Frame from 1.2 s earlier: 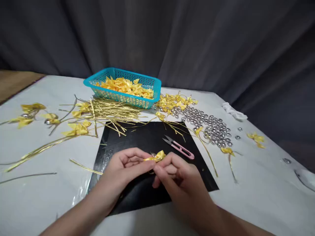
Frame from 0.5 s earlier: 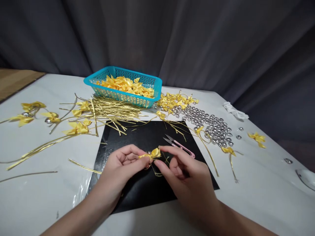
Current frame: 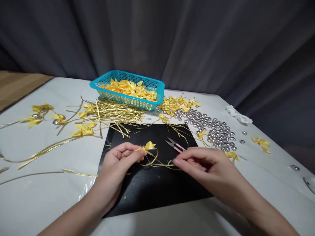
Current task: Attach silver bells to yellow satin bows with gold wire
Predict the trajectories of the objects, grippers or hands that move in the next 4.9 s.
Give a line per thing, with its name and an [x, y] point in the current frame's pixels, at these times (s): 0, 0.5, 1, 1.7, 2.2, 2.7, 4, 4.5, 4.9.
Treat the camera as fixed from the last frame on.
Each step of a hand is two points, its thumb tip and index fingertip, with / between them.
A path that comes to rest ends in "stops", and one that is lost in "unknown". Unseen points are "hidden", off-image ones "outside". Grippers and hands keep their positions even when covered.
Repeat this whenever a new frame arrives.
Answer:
yellow satin bow with silver bell and gold wire: [147, 147] [150, 149] [149, 151] [162, 177] [158, 164] [155, 161] [152, 155] [154, 162] [158, 172]
needle with yellow thread: [162, 164] [164, 168] [166, 170] [159, 160] [162, 154] [162, 178] [155, 175] [151, 180] [156, 157]
left hand: [146, 150]/[141, 153] [148, 150]/[144, 153] [150, 151]/[144, 153] [160, 180]/[160, 183] [158, 166]/[151, 166] [156, 163]/[149, 163] [151, 156]/[147, 157] [154, 166]/[149, 165] [156, 176]/[154, 176]
right hand: [174, 159]/[174, 168] [169, 157]/[166, 146] [179, 156]/[175, 159] [161, 148]/[158, 149] [172, 146]/[168, 147] [179, 174]/[169, 173] [170, 187]/[167, 189] [179, 198]/[161, 190] [162, 146]/[159, 147]

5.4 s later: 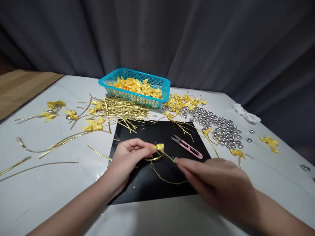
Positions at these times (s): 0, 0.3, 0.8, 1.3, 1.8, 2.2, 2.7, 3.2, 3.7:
needle with yellow thread: [166, 168] [157, 171] [171, 160] [155, 163] [160, 168] [164, 180] [162, 178] [161, 171] [168, 166]
left hand: [156, 148]/[153, 149] [158, 149]/[154, 150] [160, 152]/[154, 152] [156, 146]/[152, 147] [157, 150]/[153, 150] [158, 151]/[156, 149] [157, 148]/[143, 148] [156, 146]/[140, 149] [157, 146]/[140, 149]
right hand: [186, 168]/[177, 167] [173, 188]/[161, 178] [188, 149]/[184, 146] [165, 181]/[159, 180] [153, 162]/[152, 169] [153, 158]/[158, 169] [151, 156]/[154, 167] [157, 152]/[161, 160] [153, 138]/[153, 141]

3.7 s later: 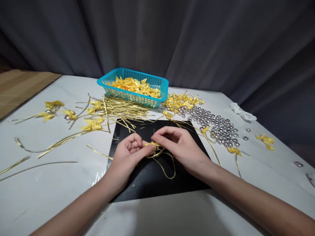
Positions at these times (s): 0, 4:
needle with yellow thread: [166, 164] [228, 113]

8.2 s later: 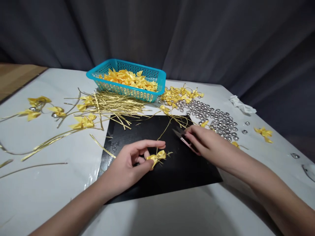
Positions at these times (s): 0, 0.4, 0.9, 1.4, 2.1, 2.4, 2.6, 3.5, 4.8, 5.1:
yellow satin bow with silver bell and gold wire: [157, 157] [154, 152] [154, 154] [156, 157] [157, 165] [157, 166] [157, 166] [157, 153] [155, 153] [154, 151]
pink thread snips: [186, 140] [186, 138] [185, 143] [177, 158] [170, 168] [169, 168] [169, 168] [175, 148] [175, 153] [173, 155]
left hand: [156, 161]/[165, 145] [155, 155]/[160, 140] [155, 158]/[162, 141] [155, 162]/[164, 143] [155, 170]/[168, 151] [156, 170]/[169, 153] [156, 171]/[168, 153] [157, 154]/[157, 138] [153, 150]/[151, 137] [151, 149]/[150, 137]
right hand: [185, 134]/[188, 141] [183, 137]/[189, 146] [178, 148]/[187, 158] [172, 164]/[185, 173] [167, 173]/[177, 184] [166, 169]/[177, 184] [165, 168]/[178, 183] [172, 149]/[175, 163] [172, 157]/[174, 155] [172, 160]/[172, 156]

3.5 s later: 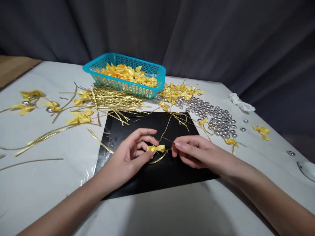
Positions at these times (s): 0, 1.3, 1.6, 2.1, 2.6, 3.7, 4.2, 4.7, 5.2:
yellow satin bow with silver bell and gold wire: [156, 149] [154, 149] [153, 147] [150, 139] [157, 148] stops
pink thread snips: [175, 144] [174, 149] [172, 151] [176, 150] [166, 166] [167, 154] [166, 154] [162, 152] [163, 152]
left hand: [156, 150]/[156, 134] [152, 146]/[151, 132] [150, 144]/[149, 132] [148, 142]/[148, 131] [159, 146]/[158, 145] [153, 145]/[156, 153] [152, 146]/[154, 155] [155, 144]/[149, 143] [155, 145]/[150, 142]
right hand: [171, 144]/[174, 159] [171, 153]/[173, 152] [171, 156]/[171, 153] [171, 155]/[173, 157] [159, 172]/[159, 168] [164, 157]/[173, 167] [162, 157]/[170, 169] stops

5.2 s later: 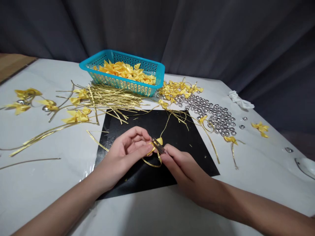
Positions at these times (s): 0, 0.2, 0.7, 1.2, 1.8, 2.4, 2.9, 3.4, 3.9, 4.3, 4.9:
yellow satin bow with silver bell and gold wire: [155, 146] [155, 146] [155, 146] [156, 144] [155, 144] [157, 144] [162, 155] [160, 152] [160, 150] [160, 151] [170, 156]
pink thread snips: [162, 150] [162, 150] [161, 150] [161, 148] [175, 142] [180, 144] [171, 116] stops
left hand: [154, 143]/[149, 141] [154, 143]/[150, 140] [154, 143]/[149, 139] [155, 142]/[149, 138] [152, 143]/[146, 138] [156, 146]/[148, 139] [160, 153]/[154, 146] [160, 153]/[154, 149] [155, 150]/[152, 145] [167, 156]/[162, 146] [155, 162]/[170, 165]
right hand: [160, 154]/[167, 167] [160, 155]/[167, 168] [160, 154]/[171, 167] [160, 152]/[170, 167] [171, 137]/[173, 153] [169, 142]/[178, 151] [167, 160]/[165, 123] [162, 167]/[163, 167] [166, 150]/[169, 155] [166, 152]/[166, 157] [167, 145]/[160, 149]

